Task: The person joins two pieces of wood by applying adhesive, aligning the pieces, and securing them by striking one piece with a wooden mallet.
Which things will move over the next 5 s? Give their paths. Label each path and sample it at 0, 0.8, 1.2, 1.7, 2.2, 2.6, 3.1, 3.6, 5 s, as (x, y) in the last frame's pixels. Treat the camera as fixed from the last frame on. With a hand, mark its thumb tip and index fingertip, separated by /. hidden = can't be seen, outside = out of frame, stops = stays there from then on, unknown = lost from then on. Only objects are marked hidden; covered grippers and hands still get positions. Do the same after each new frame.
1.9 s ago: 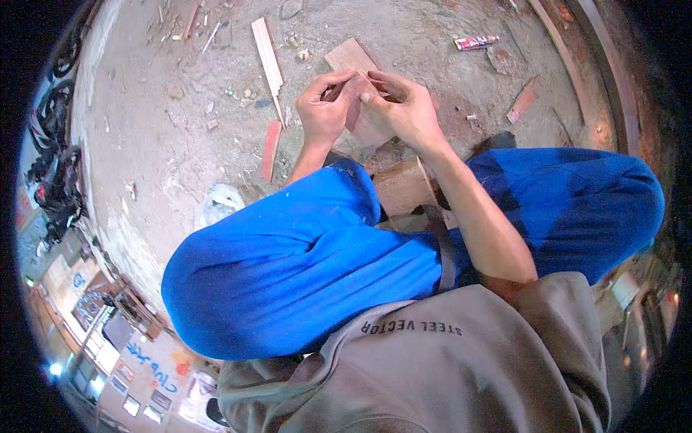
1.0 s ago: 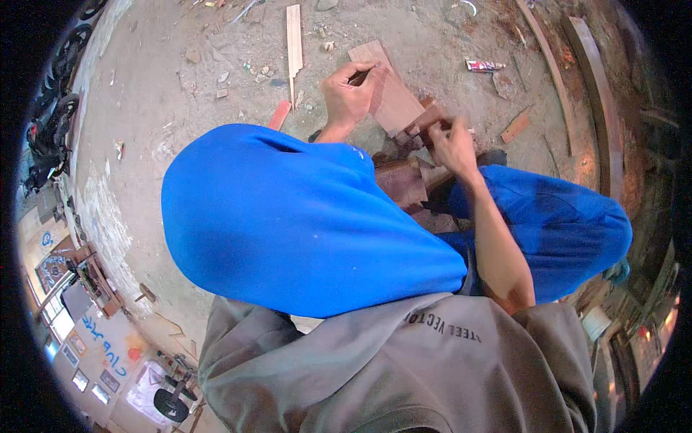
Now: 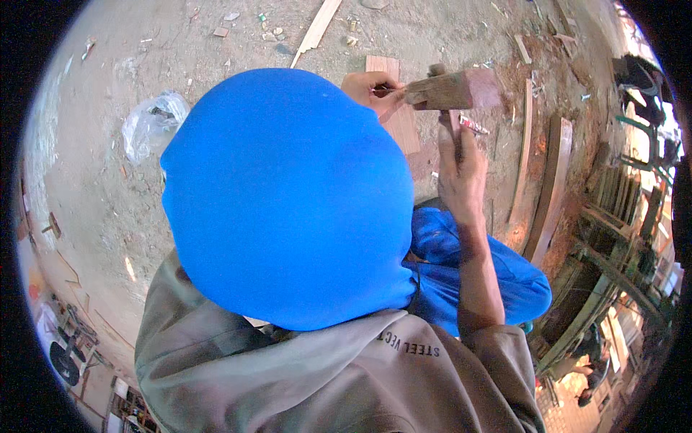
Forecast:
wooden mallet: (454, 95) (453, 107) (452, 96) (438, 86) (443, 97) (462, 105) (448, 105) (449, 100) (506, 106)
joined wooden boards: (401, 128) (408, 117) (406, 115) (403, 120) (401, 122) (402, 126) (391, 127) (385, 124) (400, 108)
right hand: (444, 138)/(449, 126) (437, 136)/(449, 122) (439, 136)/(445, 123) (430, 125)/(436, 115) (422, 128)/(429, 118) (445, 124)/(448, 125) (404, 122)/(428, 130) (400, 117)/(422, 127) (469, 118)/(462, 121)

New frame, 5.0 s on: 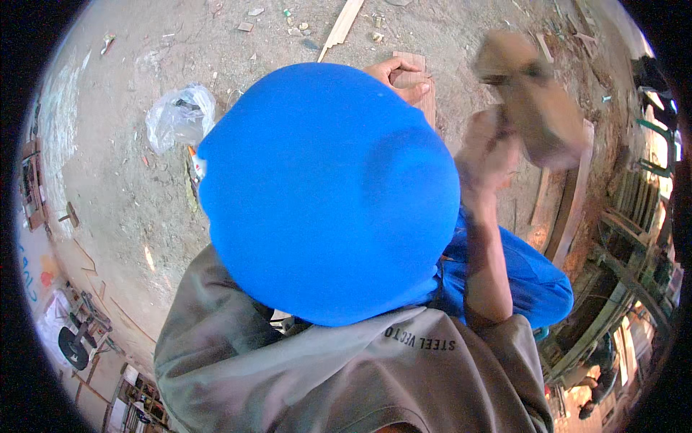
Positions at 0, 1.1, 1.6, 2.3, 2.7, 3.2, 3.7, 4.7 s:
wooden mallet: (528, 100) (460, 62) (498, 43) (524, 77) (461, 69) (574, 69) (448, 47) (492, 57)
joined wooden boards: (424, 104) (423, 93) hidden hidden (421, 83) hidden hidden hidden
left hand: (425, 89)/(416, 76) (428, 83)/(419, 66) (428, 87)/(422, 73) (432, 86)/(421, 71) (413, 70)/(409, 73) (398, 54)/(401, 50) (391, 57)/(393, 48) (407, 53)/(409, 51)
right hand: (492, 112)/(485, 116) (446, 96)/(451, 101) (468, 71)/(466, 85) (473, 88)/(468, 92) (458, 92)/(457, 96) (510, 95)/(495, 94) (448, 73)/(451, 88) (465, 76)/(466, 81)

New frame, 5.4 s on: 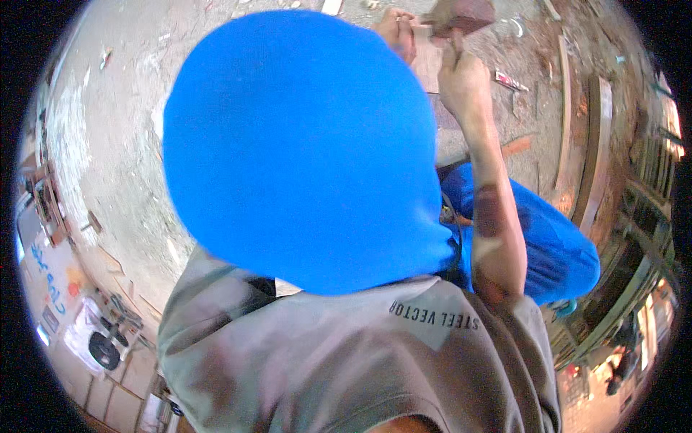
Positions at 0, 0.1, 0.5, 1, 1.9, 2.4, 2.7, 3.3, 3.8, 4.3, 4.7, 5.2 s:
wooden mallet: (458, 16) (450, 10) (504, 64) (471, 83) (460, 82) stops
joined wooden boards: (427, 63) (420, 66) (364, 33) (372, 43) (449, 74) (464, 76) (467, 77) (474, 84) (478, 51) (409, 35) (378, 64) (385, 72)
left hand: (408, 17)/(411, 17) (401, 17)/(403, 14) (332, 5)/(350, 15) (334, 13)/(370, 22) (406, 45)/(441, 14) (446, 61)/(467, 22) (451, 57)/(464, 22) (450, 95)/(476, 21) (454, 96)/(498, 12) (409, 70)/(449, 10) (375, 86)/(399, 28) (381, 78)/(397, 35)
right hand: (442, 42)/(452, 49) (443, 26)/(453, 40) (497, 84)/(498, 80) (482, 91)/(508, 91) (446, 123)/(478, 69) (462, 130)/(478, 70) (459, 130)/(486, 67) (469, 136)/(496, 64) (480, 98)/(477, 55) (406, 82)/(431, 28) (382, 73)/(397, 54) (385, 62)/(393, 57)

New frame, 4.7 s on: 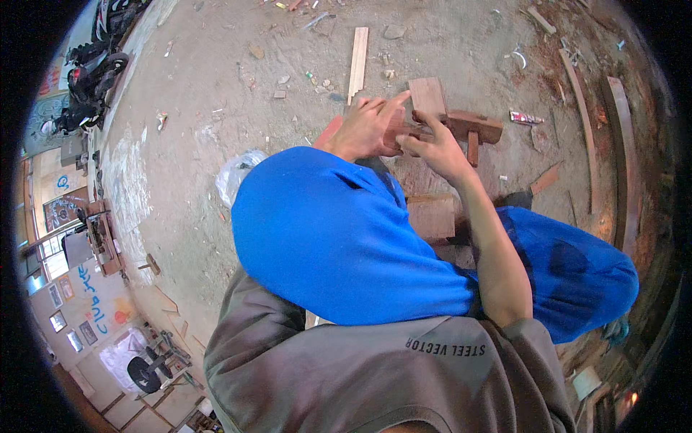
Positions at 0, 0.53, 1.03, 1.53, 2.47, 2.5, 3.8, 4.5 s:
joined wooden boards: (398, 130) (408, 135) (383, 130) (377, 135) (384, 118) (384, 118) (386, 129) (372, 118)
left hand: (399, 150)/(409, 95) (404, 141)/(410, 100) (254, 155)/(245, 152) (266, 181)/(258, 178) (263, 174)/(260, 165) (263, 175)/(261, 168) (383, 111)/(378, 100) (374, 125)/(364, 115)
right hand: (401, 138)/(416, 117) (407, 126)/(414, 119) (404, 123)/(403, 115) (397, 125)/(394, 119) (402, 120)/(404, 115) (401, 119)/(403, 114) (393, 125)/(386, 112) (387, 130)/(388, 112)

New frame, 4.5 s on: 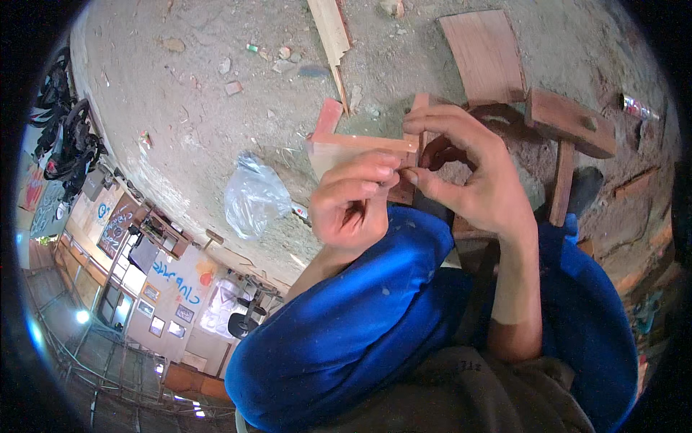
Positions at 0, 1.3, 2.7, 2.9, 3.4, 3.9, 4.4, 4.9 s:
wooden mallet: (569, 132) (569, 132) (569, 132) (569, 132) (569, 132) (573, 127) (573, 236) (523, 177)
joined wooden boards: (384, 157) (407, 149) (408, 147) (411, 152) (380, 155) (362, 145) (371, 140) (358, 132)
small metal nail: (398, 170) (408, 127) (422, 129) (430, 131) (434, 133) (429, 127) (437, 126) (429, 120)
left hand: (391, 175)/(367, 185) (400, 133)/(380, 115) (411, 131)/(412, 128) (420, 131)/(423, 129) (418, 135)/(420, 132) (422, 133)/(425, 133) (427, 129)/(421, 128) (420, 127)/(418, 126)
right hand: (417, 176)/(413, 132) (412, 132)/(403, 100) (422, 129)/(410, 95) (430, 138)/(425, 99) (548, 156)/(574, 146) (548, 219)/(552, 198) (517, 284)/(525, 253) (502, 270)/(527, 235)

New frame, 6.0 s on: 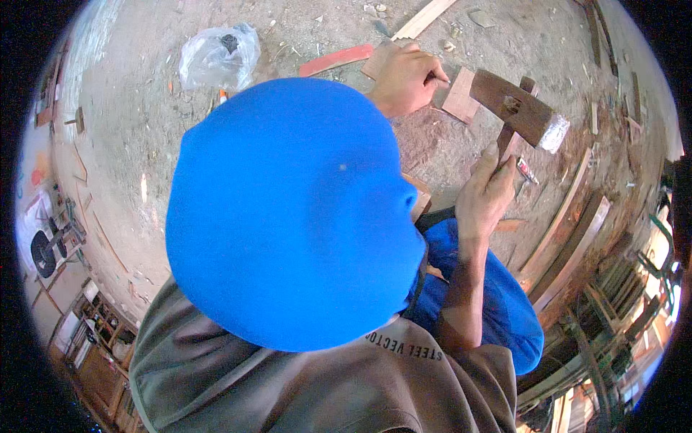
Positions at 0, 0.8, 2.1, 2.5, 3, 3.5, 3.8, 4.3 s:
wooden mallet: (517, 115) (489, 156) (464, 113) (469, 122) (495, 128) (546, 148) (538, 140) (529, 145)
joined wooden boards: (398, 67) (415, 102) (406, 92) (411, 101) (430, 119) (496, 119) (494, 120) (490, 124)
small metal nail: (446, 82) hidden (414, 61) (418, 68) (422, 88) (484, 92) (483, 95) (481, 103)
left hand: (443, 86)/(439, 80) (448, 98)/(453, 92) (413, 61)/(414, 61) (413, 65)/(413, 67) (411, 92)/(421, 92) (471, 87)/(481, 88) (473, 92)/(484, 92) (469, 95)/(483, 96)
right hand: (489, 149)/(488, 154) (475, 175)/(476, 175) (421, 107)/(431, 116) (423, 114)/(434, 120) (460, 132)/(464, 138) (513, 142)/(517, 145) (510, 140)/(513, 145) (504, 150)/(503, 155)

